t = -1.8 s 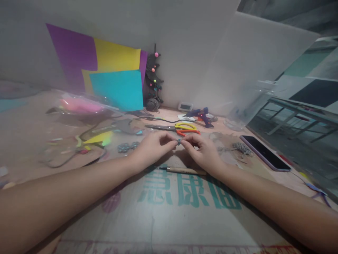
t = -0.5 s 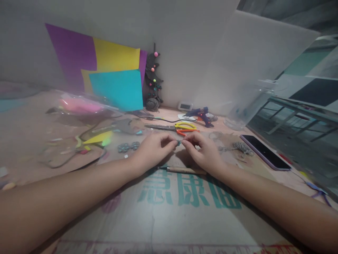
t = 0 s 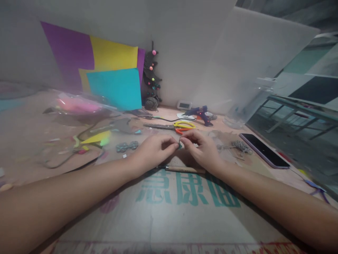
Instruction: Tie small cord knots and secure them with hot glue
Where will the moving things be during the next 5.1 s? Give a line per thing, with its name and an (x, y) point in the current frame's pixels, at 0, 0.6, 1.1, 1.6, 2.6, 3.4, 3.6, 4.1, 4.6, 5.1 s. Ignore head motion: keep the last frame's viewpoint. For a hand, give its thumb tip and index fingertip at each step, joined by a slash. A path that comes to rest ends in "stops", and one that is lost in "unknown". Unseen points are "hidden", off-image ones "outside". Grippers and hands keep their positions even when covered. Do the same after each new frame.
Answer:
left hand: (178, 145)/(176, 153) (176, 142)/(175, 150) (176, 141)/(176, 149) (176, 142)/(175, 146) (176, 142)/(174, 148) (175, 134)/(173, 137) (167, 127)/(163, 139) (173, 135)/(172, 142) (175, 141)/(179, 141) (176, 143)/(174, 147)

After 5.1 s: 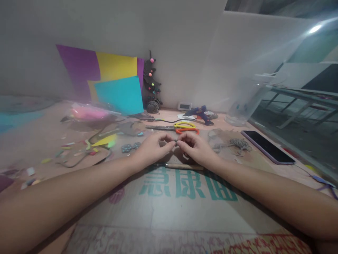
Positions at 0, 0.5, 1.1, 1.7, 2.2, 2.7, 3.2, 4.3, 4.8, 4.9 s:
gray-green cord with small knot: (176, 143) (176, 141) (176, 142) (176, 142) (177, 142) (176, 143) (176, 141) (172, 135) stops
left hand: (175, 142)/(174, 146) (177, 142)/(174, 144) (174, 141)/(172, 145) (175, 142)/(172, 146) (176, 140)/(174, 144) (173, 136)/(172, 144) (171, 134)/(167, 143) (172, 137)/(170, 141) stops
right hand: (177, 141)/(179, 144) (179, 140)/(179, 142) (178, 141)/(178, 143) (178, 142)/(178, 144) (178, 142)/(179, 145) (178, 143)/(179, 145) (178, 141)/(179, 144) (217, 130)/(204, 127) unknown

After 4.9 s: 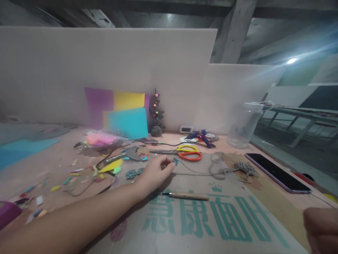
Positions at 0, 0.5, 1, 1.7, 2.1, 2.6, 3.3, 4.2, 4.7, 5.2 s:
gray-green cord with small knot: (176, 162) (177, 162) (177, 163) (179, 165) stops
left hand: (174, 163)/(173, 167) (175, 165)/(174, 168) (175, 166)/(174, 170) (176, 167)/(175, 171) (178, 169)/(177, 170) (178, 167)/(177, 169) (179, 170)/(178, 171) (178, 166)/(179, 166) (178, 166)/(177, 169) (178, 170)/(180, 168)

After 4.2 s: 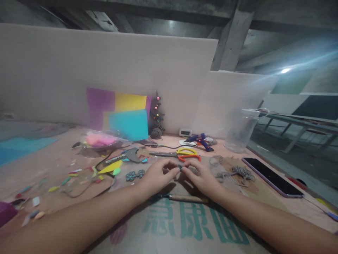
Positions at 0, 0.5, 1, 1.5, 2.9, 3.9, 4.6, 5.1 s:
left hand: (178, 169)/(179, 168) (177, 168)/(177, 172) (178, 172)/(179, 171) (177, 170)/(175, 174) (179, 169)/(178, 173) (178, 170)/(177, 172) (179, 170)/(178, 171) (178, 168)/(175, 171)

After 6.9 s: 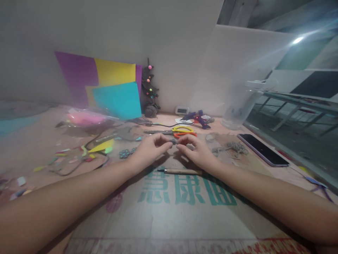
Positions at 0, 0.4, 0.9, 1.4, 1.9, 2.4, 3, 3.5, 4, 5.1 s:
gray-green cord with small knot: (174, 143) (173, 142) (173, 141) (173, 142) (173, 142) (174, 143) (173, 141) (171, 137) stops
blue hot glue gun: (196, 116) (196, 116) (196, 116) (196, 116) (195, 115) (200, 114) (201, 130) (196, 142) (193, 145) (194, 144)
right hand: (178, 145)/(178, 145) (175, 149)/(173, 152) (193, 126)/(193, 138) (207, 121)/(206, 125) (200, 121)/(200, 117) (197, 120)/(198, 121) (195, 135)/(193, 140) (190, 148)/(192, 147) (188, 151)/(192, 149) (188, 150)/(192, 148)

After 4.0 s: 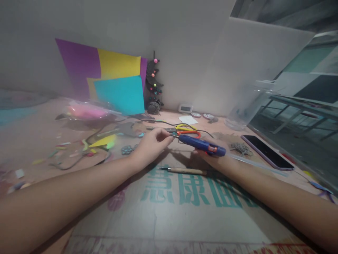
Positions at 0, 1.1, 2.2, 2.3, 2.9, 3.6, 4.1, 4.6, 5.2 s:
blue hot glue gun: (201, 145) (202, 144) (202, 143) (202, 143) (204, 142) (203, 141) (204, 141) (235, 112) (203, 113)
right hand: (193, 150)/(197, 148) (193, 149)/(197, 148) (193, 148)/(195, 146) (193, 148)/(196, 146) (194, 147)/(193, 142) (193, 147)/(193, 141) (194, 146)/(194, 143) (216, 122)/(209, 128) (200, 117)/(203, 122)

